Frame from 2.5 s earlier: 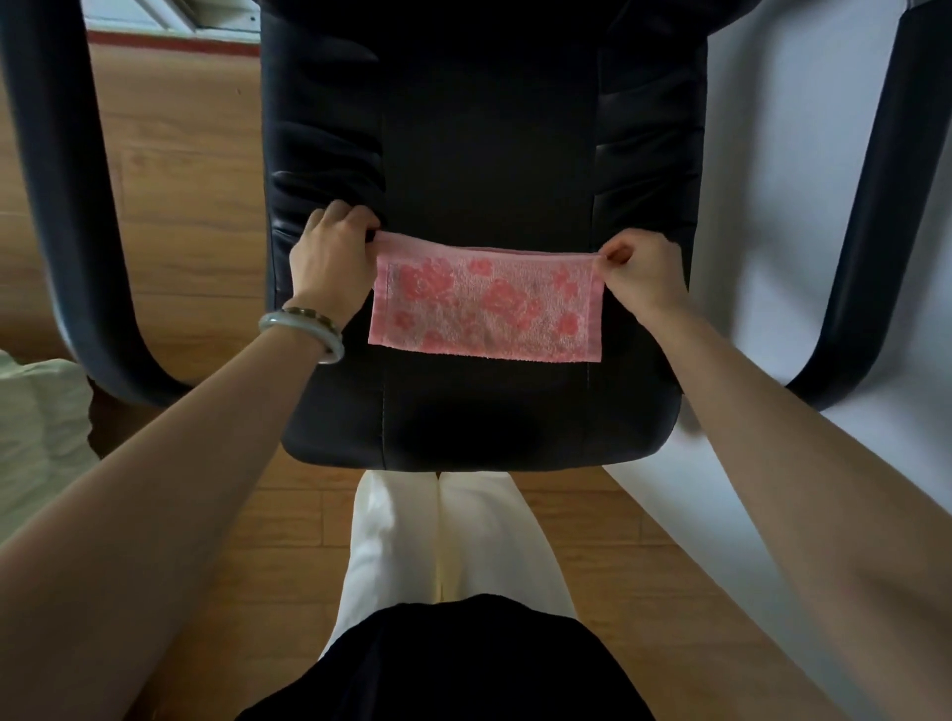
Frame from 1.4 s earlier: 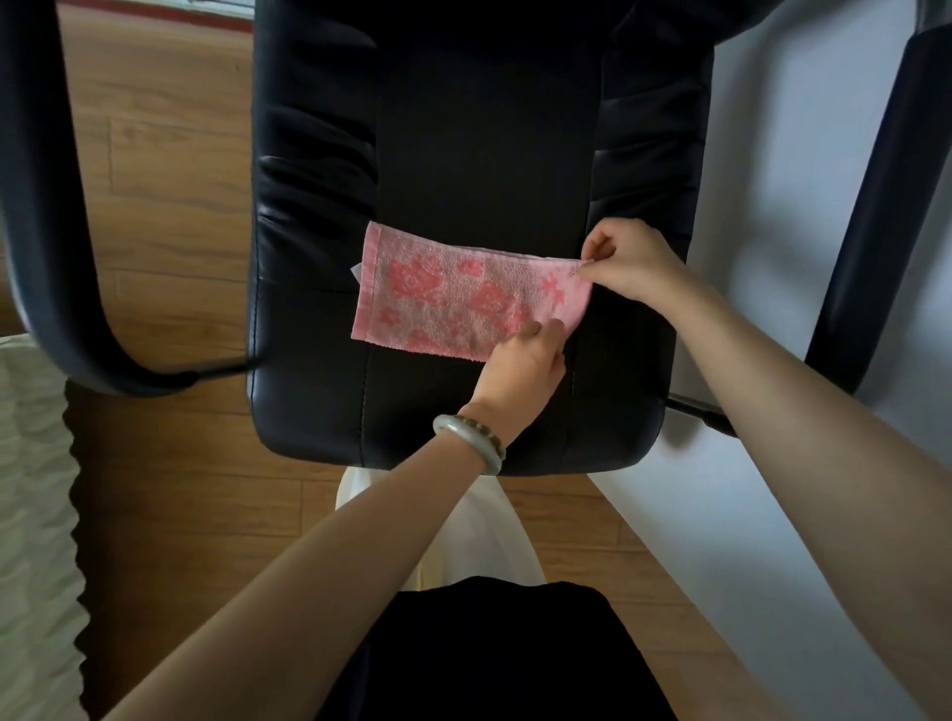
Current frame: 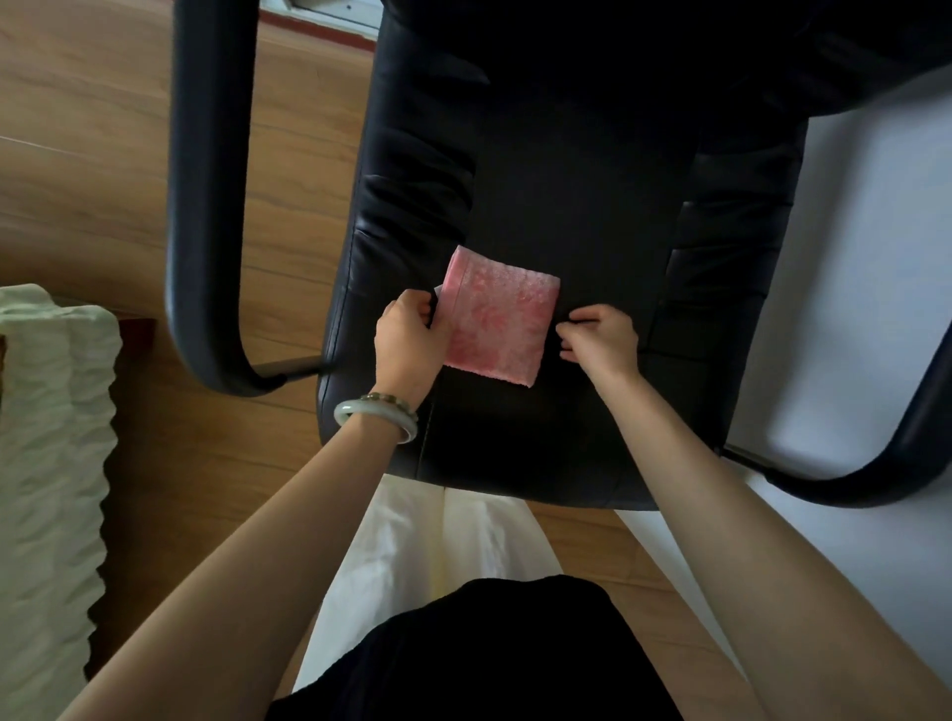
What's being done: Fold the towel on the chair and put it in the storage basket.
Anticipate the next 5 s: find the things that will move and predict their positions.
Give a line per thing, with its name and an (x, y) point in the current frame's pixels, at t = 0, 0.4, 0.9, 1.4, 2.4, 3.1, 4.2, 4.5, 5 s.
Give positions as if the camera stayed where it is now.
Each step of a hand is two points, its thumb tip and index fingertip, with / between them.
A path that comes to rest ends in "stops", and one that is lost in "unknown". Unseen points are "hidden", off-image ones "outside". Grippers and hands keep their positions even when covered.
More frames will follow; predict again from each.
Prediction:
pink floral towel: (497, 317) (495, 317) (517, 308) (946, 268) hidden hidden outside outside outside
left hand: (446, 307)/(432, 296) (453, 314)/(452, 316) (478, 304)/(490, 269) unknown
right hand: (558, 328)/(568, 313) (530, 329)/(534, 323) (601, 314)/(584, 288) unknown

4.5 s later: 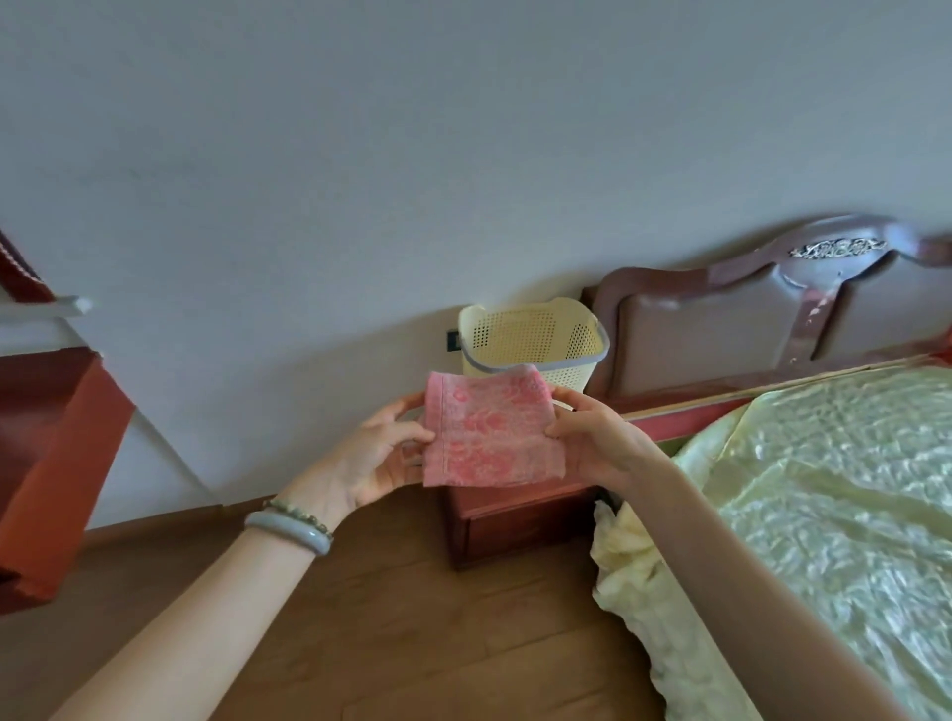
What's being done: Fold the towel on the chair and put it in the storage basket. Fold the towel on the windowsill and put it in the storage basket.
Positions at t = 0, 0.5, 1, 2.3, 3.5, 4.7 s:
pink floral towel: (492, 428) (521, 325) (527, 308) (537, 393) (566, 285) hidden
left hand: (439, 436)/(447, 399) (485, 327)/(493, 306) (498, 310)/(502, 295) (525, 383)/(508, 385) (589, 275)/(595, 231) unknown
right hand: (546, 439)/(531, 404) (560, 331)/(548, 313) (558, 305)/(549, 295) (554, 377)/(550, 376) (610, 269)/(624, 236) unknown

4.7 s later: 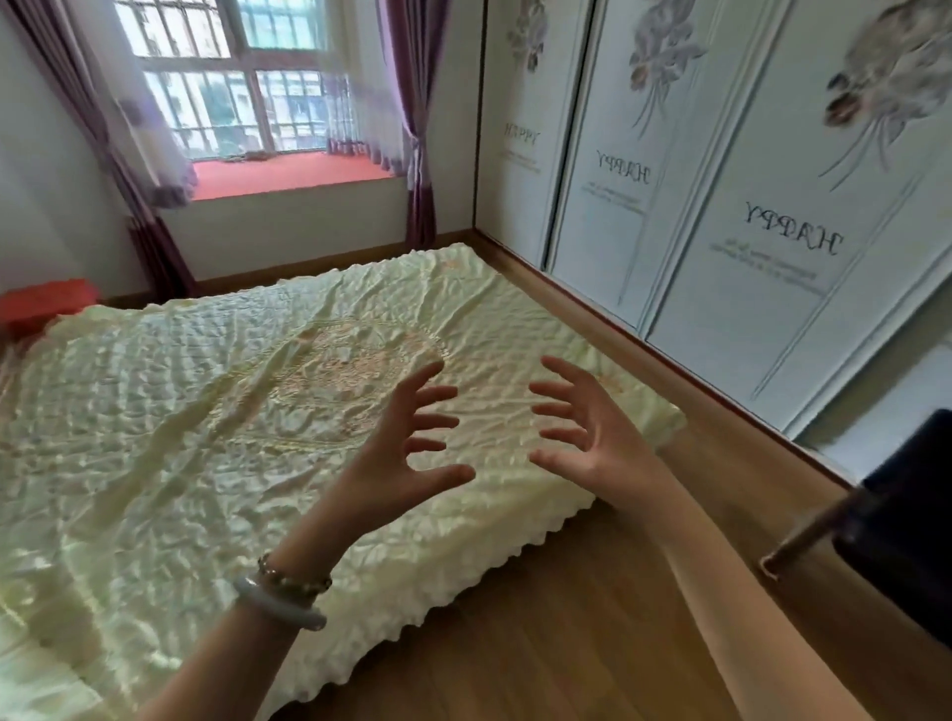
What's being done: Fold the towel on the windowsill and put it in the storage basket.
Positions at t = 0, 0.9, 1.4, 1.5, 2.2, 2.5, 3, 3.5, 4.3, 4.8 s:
left hand: (482, 472)/(443, 358) (728, 302)/(733, 252) (815, 269)/(815, 232) (831, 261)/(829, 227) (815, 215)/(802, 187) (788, 189)/(772, 163) (727, 166)/(703, 149) (657, 154)/(641, 135) (559, 121)/(546, 107) (514, 111)/(498, 100)
right hand: (520, 451)/(538, 356) (760, 311)/(801, 272) (840, 280)/(873, 246) (852, 269)/(883, 234) (828, 216)/(838, 190) (794, 191)/(799, 165) (734, 163)/(733, 139) (662, 150)/(659, 128) (565, 121)/(562, 102) (517, 110)/(510, 94)

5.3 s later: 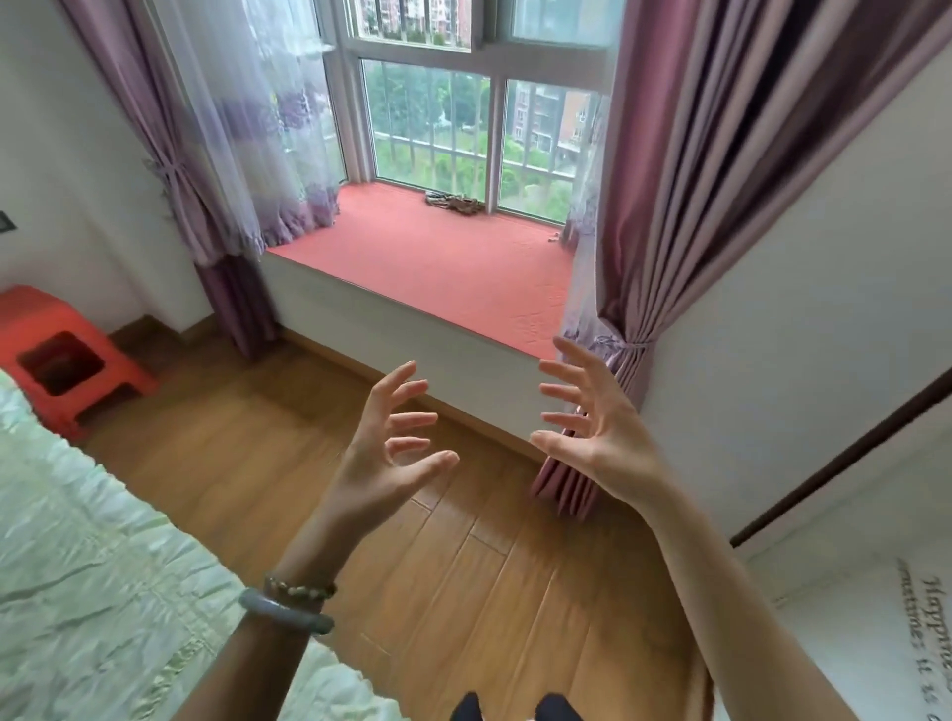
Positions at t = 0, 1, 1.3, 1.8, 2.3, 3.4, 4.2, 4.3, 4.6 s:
left hand: (462, 457)/(418, 361) (381, 200)/(356, 163) (349, 177)/(332, 146) (339, 153)/(332, 125) (371, 137)/(369, 115) (427, 166)/(430, 153) (446, 205)/(455, 203) (448, 200)/(452, 201) (440, 189)/(440, 190)
right hand: (526, 436)/(551, 336) (414, 180)/(414, 141) (382, 166)/(388, 130) (368, 139)/(378, 111) (392, 132)/(404, 110) (451, 164)/(456, 155) (470, 199)/(469, 201) (472, 197)/(470, 198) (476, 194)/(475, 195)

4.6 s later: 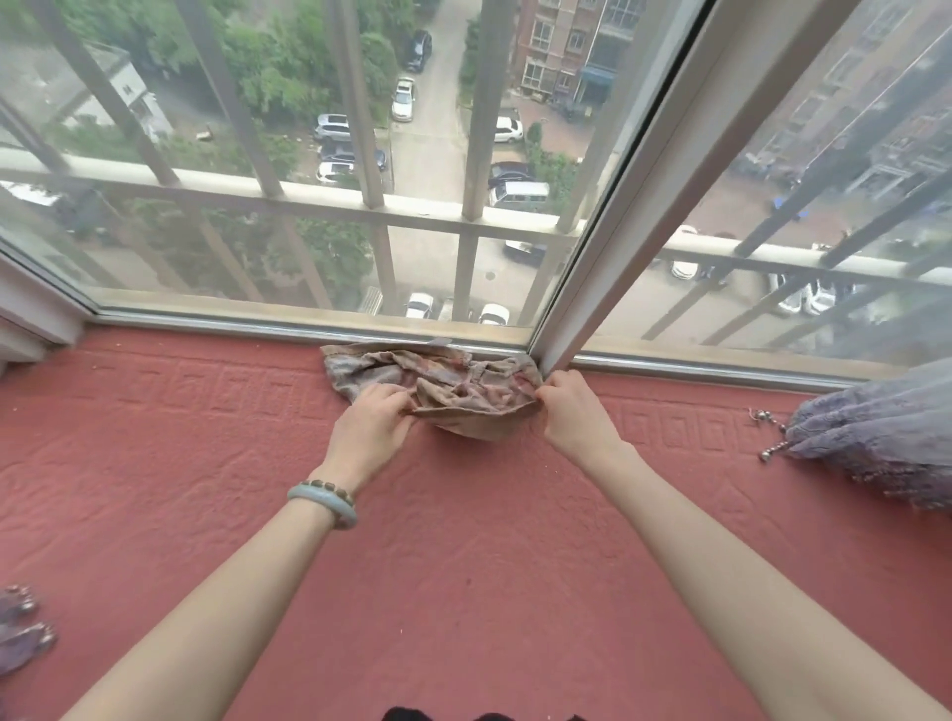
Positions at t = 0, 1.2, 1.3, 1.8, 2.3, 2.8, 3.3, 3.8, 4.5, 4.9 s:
brown plaid towel with grey back: (439, 387) hidden hidden hidden hidden hidden hidden outside outside outside

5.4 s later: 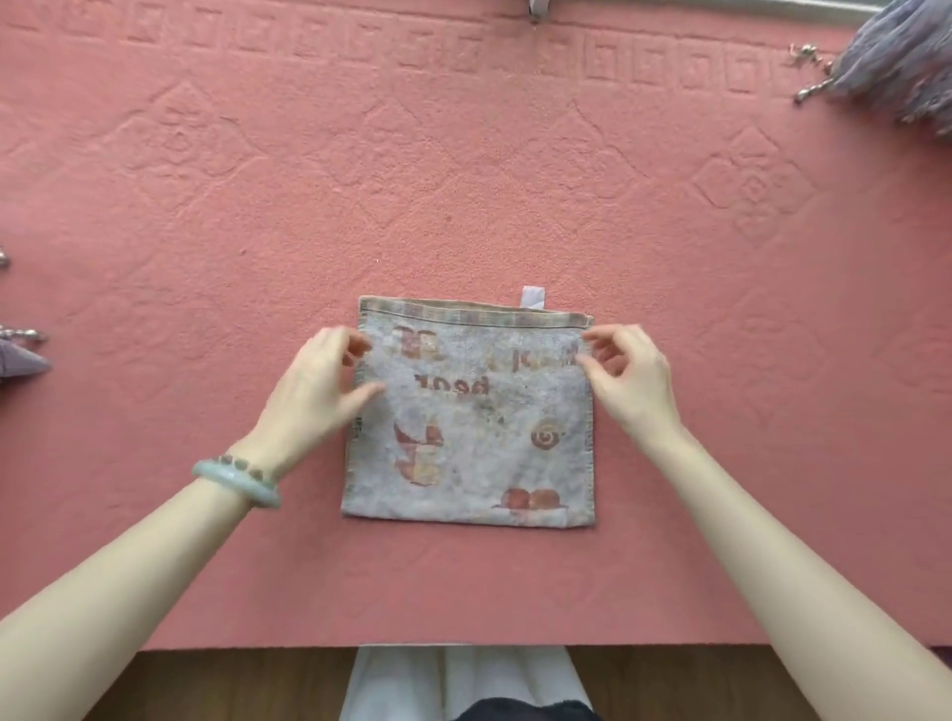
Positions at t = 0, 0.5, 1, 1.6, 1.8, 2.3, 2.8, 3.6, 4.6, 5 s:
brown plaid towel with grey back: (472, 415) (472, 409) (469, 414) (471, 415) (465, 398) (466, 393) (466, 393) (462, 392) (493, 402) (538, 399)
left hand: (384, 388)/(366, 351) (350, 533)/(344, 503) (337, 524)/(330, 525) (336, 410)/(337, 401) (349, 349)/(346, 343) (397, 363)/(384, 317) (444, 438)/(438, 369) (377, 399)/(348, 329) (426, 395)/(457, 365) (563, 389)/(579, 367)
right hand: (582, 358)/(582, 338) (566, 548)/(578, 518) (602, 523)/(597, 518) (601, 405)/(597, 392) (592, 353)/(603, 338) (549, 370)/(556, 326) (469, 427)/(475, 365) (462, 431)/(468, 342) (515, 417)/(536, 325) (586, 456)/(591, 386)

